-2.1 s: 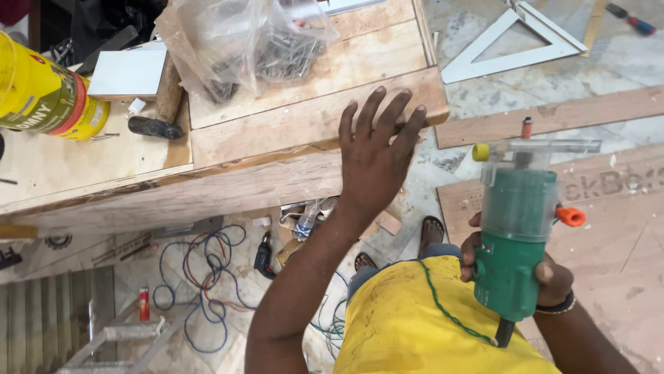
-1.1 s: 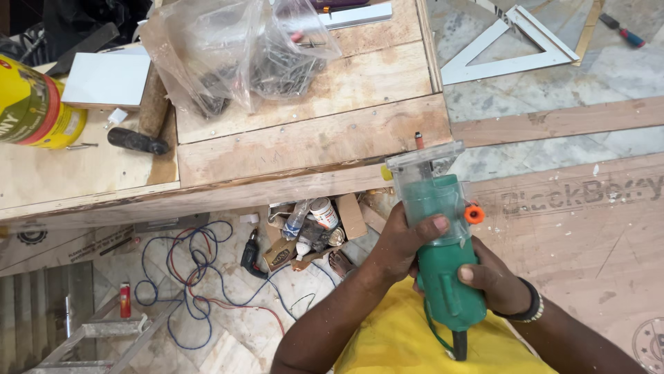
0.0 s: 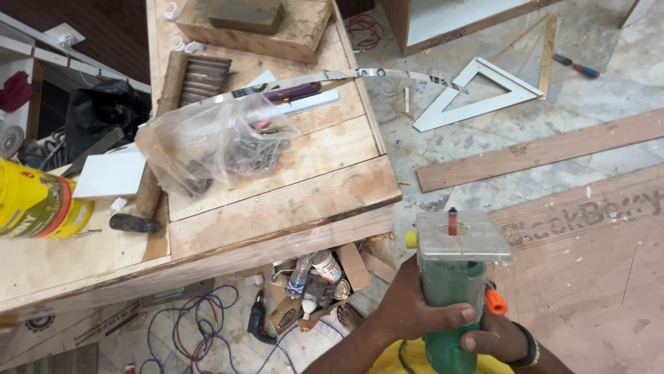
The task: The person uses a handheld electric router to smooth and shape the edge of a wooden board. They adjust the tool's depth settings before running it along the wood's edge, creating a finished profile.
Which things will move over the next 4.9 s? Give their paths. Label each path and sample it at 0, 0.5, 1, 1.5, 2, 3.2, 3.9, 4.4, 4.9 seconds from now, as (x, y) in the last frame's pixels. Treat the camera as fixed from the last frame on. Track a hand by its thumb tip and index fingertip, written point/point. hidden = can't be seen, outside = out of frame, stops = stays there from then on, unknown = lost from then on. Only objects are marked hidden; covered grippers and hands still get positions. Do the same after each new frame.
green electric trim router: (453, 291) (500, 214) (554, 225) (502, 224) (489, 217) (474, 225) (510, 247) (411, 292) (405, 289)
left hand: (468, 312)/(470, 262) (497, 275)/(466, 229) (541, 193)/(525, 175) (523, 222)/(500, 205) (492, 210)/(495, 205) (485, 213)/(475, 211) (545, 267)/(491, 231) (459, 295)/(385, 264) (457, 300)/(375, 263)
right hand: (469, 336)/(443, 292) (511, 234)/(473, 216) (555, 262)/(508, 230) (521, 256)/(492, 228) (529, 279)/(508, 217) (522, 267)/(521, 235) (531, 253)/(484, 228) (446, 296)/(383, 287) (447, 306)/(377, 289)

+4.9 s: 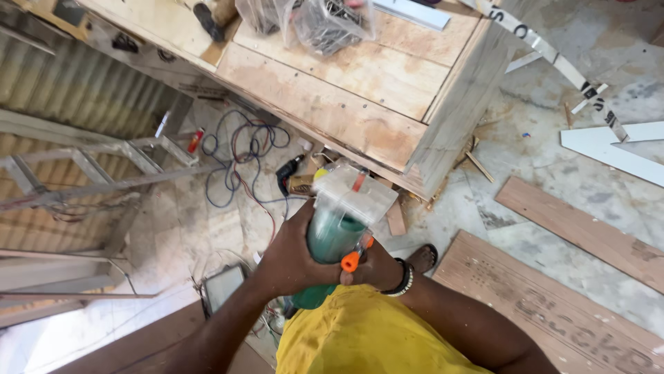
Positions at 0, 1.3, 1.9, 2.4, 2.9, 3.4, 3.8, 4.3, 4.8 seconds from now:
green electric trim router: (332, 239) (315, 270) (321, 284) stops
left hand: (350, 281)/(332, 201) (297, 288)/(291, 284) (305, 305)/(295, 296) (304, 304)/(295, 291) (301, 302)/(294, 297) (297, 295)/(303, 300) (311, 297)/(301, 290) (322, 296)/(311, 273) (317, 295)/(308, 274)
right hand: (347, 280)/(321, 222) (331, 302)/(336, 279) (342, 311)/(344, 290) (343, 311)/(344, 285) (336, 313)/(336, 288) (333, 315)/(334, 290) (335, 313)/(335, 285) (341, 312)/(342, 290) (340, 308)/(343, 293)

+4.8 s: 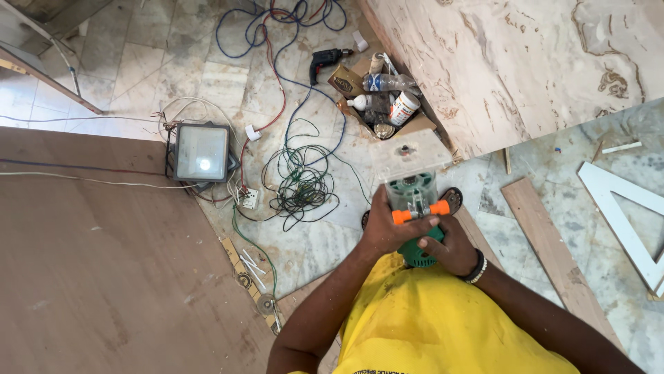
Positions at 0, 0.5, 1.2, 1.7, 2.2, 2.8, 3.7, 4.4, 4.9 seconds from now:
green electric trim router: (415, 206) (412, 206) (413, 213) (415, 212) (418, 211) (425, 211) (420, 224) (420, 212) (421, 213)
left hand: (434, 218)/(416, 187) (430, 222)/(414, 189) (433, 226)/(413, 190) (435, 227)/(417, 191) (393, 213)/(402, 249) (413, 231)/(402, 240) (410, 247)/(399, 231) (436, 237)/(419, 192) (437, 229)/(420, 184)
right hand: (420, 241)/(415, 225) (420, 240)/(418, 227) (431, 224)/(412, 232) (436, 222)/(414, 215) (434, 224)/(417, 217) (442, 223)/(419, 215) (431, 234)/(410, 230) (419, 236)/(409, 218) (427, 232)/(412, 224)

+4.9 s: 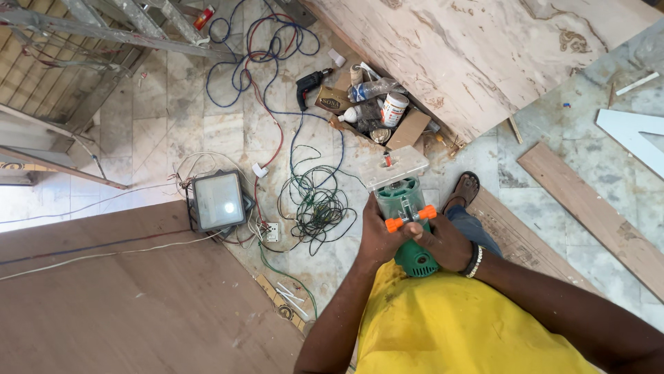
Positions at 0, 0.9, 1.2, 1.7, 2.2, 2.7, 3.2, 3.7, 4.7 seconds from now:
left hand: (417, 228)/(398, 187) (404, 222)/(389, 227) (404, 228)/(388, 217) (402, 227)/(384, 215) (412, 229)/(398, 197) (415, 231)/(396, 193) (413, 231)/(394, 194) (404, 236)/(387, 187) (369, 227)/(383, 260)
right hand: (415, 232)/(404, 226) (416, 233)/(406, 228) (416, 231)/(408, 231) (414, 233)/(405, 227) (412, 234)/(399, 225) (414, 231)/(399, 226) (418, 226)/(399, 206) (418, 224)/(401, 220) (415, 230)/(397, 216)

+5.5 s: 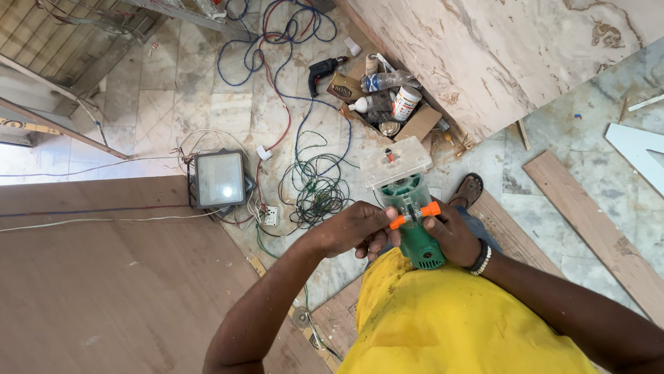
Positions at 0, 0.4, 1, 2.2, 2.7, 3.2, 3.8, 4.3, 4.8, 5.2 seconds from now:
green electric trim router: (412, 210) (414, 207) (414, 207) (417, 203) (410, 207) (454, 165) (443, 103) (496, 121) (588, 107) (653, 56)
left hand: (395, 209)/(391, 246) (408, 227)/(388, 219) (405, 229)/(385, 221) (418, 218)/(399, 236) (398, 221)/(377, 213) (455, 188)/(425, 150) (456, 206)/(407, 170) (509, 225)/(429, 157) (584, 182)/(542, 151) (633, 128)/(591, 125)
right hand: (427, 221)/(411, 217) (431, 216)/(420, 219) (429, 216)/(417, 223) (409, 230)/(404, 216) (400, 230)/(392, 209) (446, 176)/(429, 153) (444, 120)/(409, 117) (503, 142)/(452, 130) (642, 113)/(540, 80) outside/(584, 44)

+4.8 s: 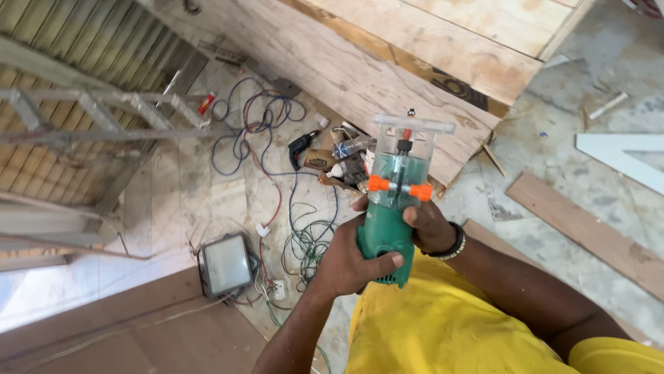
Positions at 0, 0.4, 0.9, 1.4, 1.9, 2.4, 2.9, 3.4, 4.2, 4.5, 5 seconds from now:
green electric trim router: (394, 203) (413, 167) (410, 143) (398, 139) (392, 137) (388, 136) stops
left hand: (398, 257)/(390, 230) (403, 221)/(408, 209) (382, 198)/(396, 194) (374, 187)/(389, 186) (364, 182)/(381, 182) (361, 181)/(378, 180) (357, 178)/(374, 182) (354, 176)/(373, 180) (357, 178)/(377, 179) (356, 177)/(377, 178) (352, 171)/(372, 176)
right hand: (409, 209)/(368, 187) (427, 165)/(384, 161) (417, 144)/(382, 135) (410, 135)/(380, 129) (399, 133)/(377, 126) (396, 131)/(372, 127) (389, 127)/(368, 122) (386, 123)/(365, 118) (401, 137)/(371, 139) (401, 137)/(374, 137) (398, 131)/(370, 134)

